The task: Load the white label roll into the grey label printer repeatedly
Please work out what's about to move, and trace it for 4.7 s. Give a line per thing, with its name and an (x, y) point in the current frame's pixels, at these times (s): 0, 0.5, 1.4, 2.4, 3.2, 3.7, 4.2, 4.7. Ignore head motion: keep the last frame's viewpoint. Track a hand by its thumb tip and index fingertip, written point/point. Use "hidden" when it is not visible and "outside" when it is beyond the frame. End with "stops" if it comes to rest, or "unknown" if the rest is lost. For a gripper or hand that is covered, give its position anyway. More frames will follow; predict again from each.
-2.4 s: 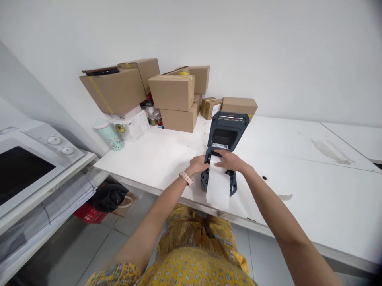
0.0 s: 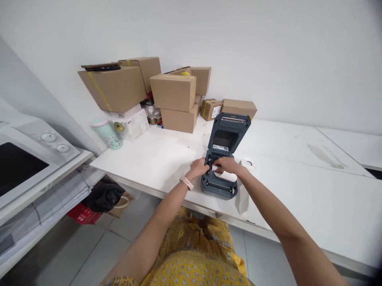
grey label printer: (223, 156) (222, 156) (222, 155) (225, 157) (223, 168) stops
left hand: (207, 166)/(207, 162) (207, 166)/(208, 162) (211, 167)/(209, 162) (228, 117)/(232, 116) (211, 191)/(219, 180) (207, 194)/(210, 194) (224, 193)/(220, 203) (220, 194)/(219, 204)

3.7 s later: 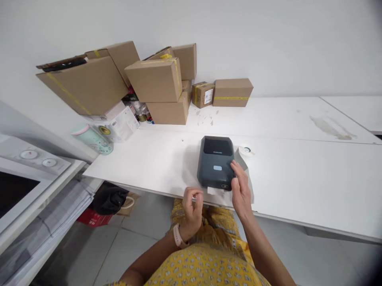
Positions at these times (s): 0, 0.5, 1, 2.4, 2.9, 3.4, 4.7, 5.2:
grey label printer: (216, 163) (217, 162) (216, 160) (219, 146) (218, 145) stops
large white label roll: (245, 154) (245, 154) (245, 154) (245, 154) (245, 154) (245, 154) (236, 149) (215, 154)
small white paper roll: hidden hidden hidden (215, 159) (270, 161) (265, 169) hidden hidden
left hand: (202, 191)/(206, 190) (221, 188)/(218, 197) (217, 188)/(217, 198) (203, 158)/(201, 149) (201, 158)/(199, 147) stops
right hand: (233, 176)/(231, 161) (233, 181)/(227, 168) (218, 174)/(215, 168) (215, 159)/(214, 159) (262, 166)/(260, 155) (263, 170)/(266, 163) (234, 157)/(232, 143) (219, 163)/(213, 149)

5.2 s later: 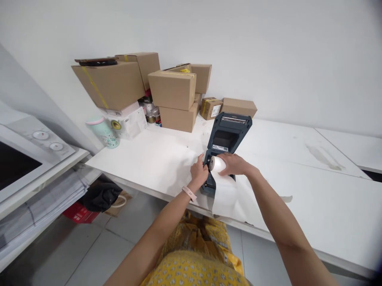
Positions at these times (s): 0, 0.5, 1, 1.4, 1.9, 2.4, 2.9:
right hand: (222, 173)/(217, 159) (216, 172)/(214, 158) (218, 184)/(212, 175) (211, 188)/(206, 178) (213, 192)/(207, 181) (212, 193)/(208, 181) (230, 182)/(226, 171)

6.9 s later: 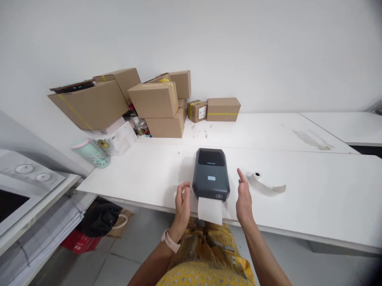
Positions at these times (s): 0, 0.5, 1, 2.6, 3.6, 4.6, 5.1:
grey label printer: (211, 174) (211, 173) (211, 174) (211, 157) stops
large white label roll: (210, 168) (210, 168) (210, 168) (210, 168) (251, 156) (237, 165) (237, 165)
small white paper roll: (256, 178) (256, 178) (256, 178) hidden hidden (263, 177) (208, 172)
left hand: (190, 188)/(191, 185) (189, 181)/(194, 172) (188, 181)/(193, 172) (198, 171)/(199, 158) stops
right hand: (237, 184)/(235, 171) (234, 185)/(230, 174) (234, 186)/(230, 174) (230, 135)/(230, 128) (249, 161)/(248, 147) (264, 178)/(259, 176) (208, 174)/(205, 170)

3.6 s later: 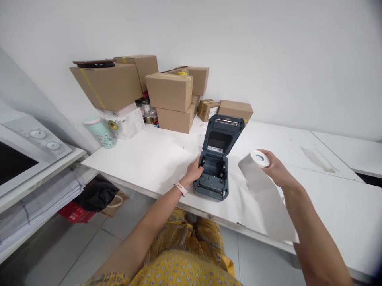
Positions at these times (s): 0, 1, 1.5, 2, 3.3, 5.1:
large white label roll: (257, 163) (242, 168) stops
small white paper roll: hidden (264, 185) (209, 171) stops
left hand: (202, 169)/(203, 155) (201, 168)/(203, 155) (202, 169)/(203, 156) (203, 170)/(202, 156) (203, 169)/(202, 157) (209, 176)/(197, 160)
right hand: (254, 167)/(255, 153) (266, 186)/(260, 183) (210, 172)/(207, 168) (211, 174)/(209, 170) (203, 188)/(202, 178) (260, 115)/(248, 113)

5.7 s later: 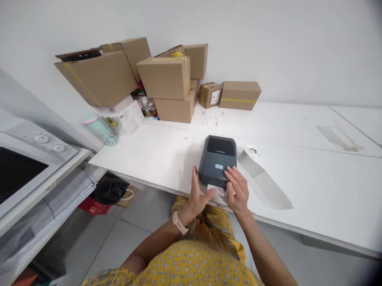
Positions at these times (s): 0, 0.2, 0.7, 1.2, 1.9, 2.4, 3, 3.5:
grey label printer: (218, 161) (219, 161) (219, 164) (218, 163) (219, 160) (223, 160) (221, 146) (222, 146)
small white paper roll: hidden hidden hidden hidden hidden (218, 168) (218, 168) (220, 161)
left hand: (214, 186)/(194, 165) (211, 168)/(200, 155) (202, 175)/(196, 169) (220, 191)/(216, 198) (197, 172)/(197, 165) (200, 165)/(208, 163) (209, 158)/(205, 146) (205, 159)/(201, 143)
right hand: (229, 183)/(225, 172) (232, 183)/(226, 172) (235, 184)/(229, 172) (236, 186)/(229, 174) (224, 176)/(220, 167) (244, 169)/(248, 151) (241, 121)/(246, 115) (209, 155)/(209, 151)

